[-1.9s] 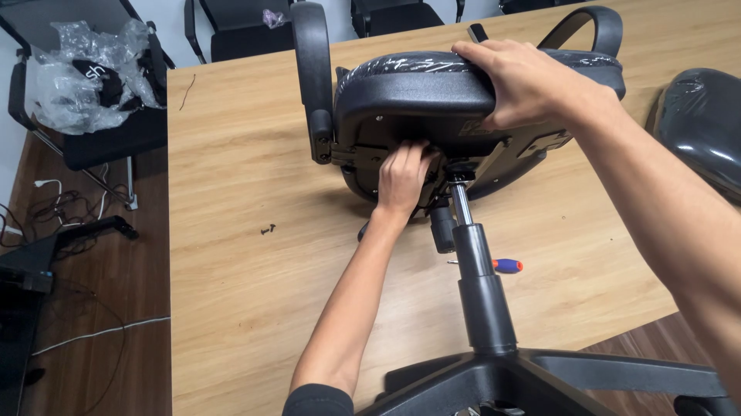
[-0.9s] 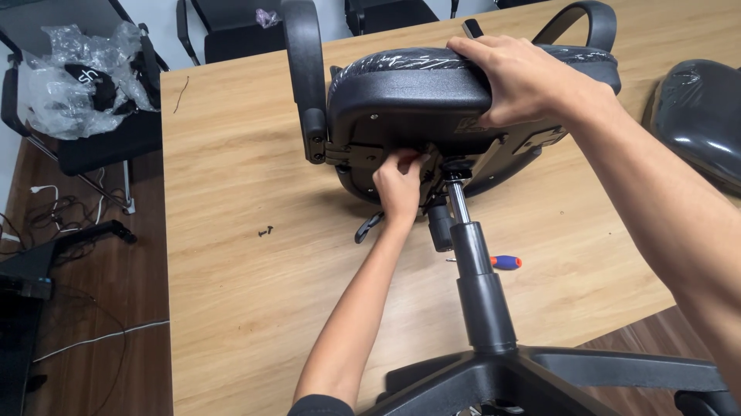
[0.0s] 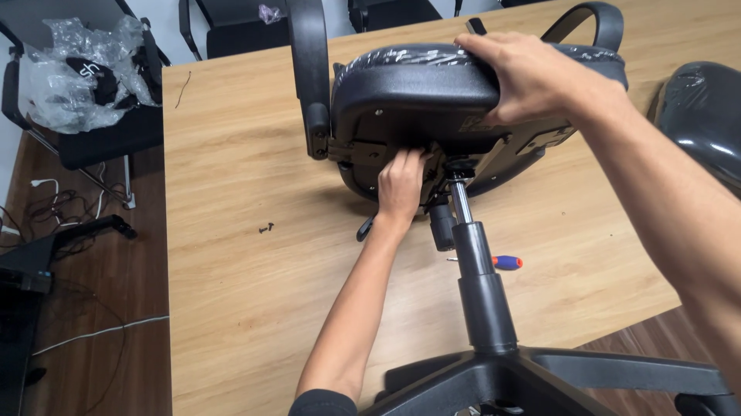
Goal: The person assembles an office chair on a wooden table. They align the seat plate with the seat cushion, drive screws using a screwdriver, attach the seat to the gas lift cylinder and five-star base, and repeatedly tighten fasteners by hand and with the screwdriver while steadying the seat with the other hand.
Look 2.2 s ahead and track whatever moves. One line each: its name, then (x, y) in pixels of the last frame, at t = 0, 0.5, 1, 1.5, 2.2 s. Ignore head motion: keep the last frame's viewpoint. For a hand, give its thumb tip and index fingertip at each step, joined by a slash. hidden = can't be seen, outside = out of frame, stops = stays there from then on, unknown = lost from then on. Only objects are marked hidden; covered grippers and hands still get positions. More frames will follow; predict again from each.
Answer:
left hand: (423, 155)/(420, 151) (420, 151)/(420, 147) (423, 150)/(426, 142) (423, 156)/(433, 146) (426, 160)/(436, 145)

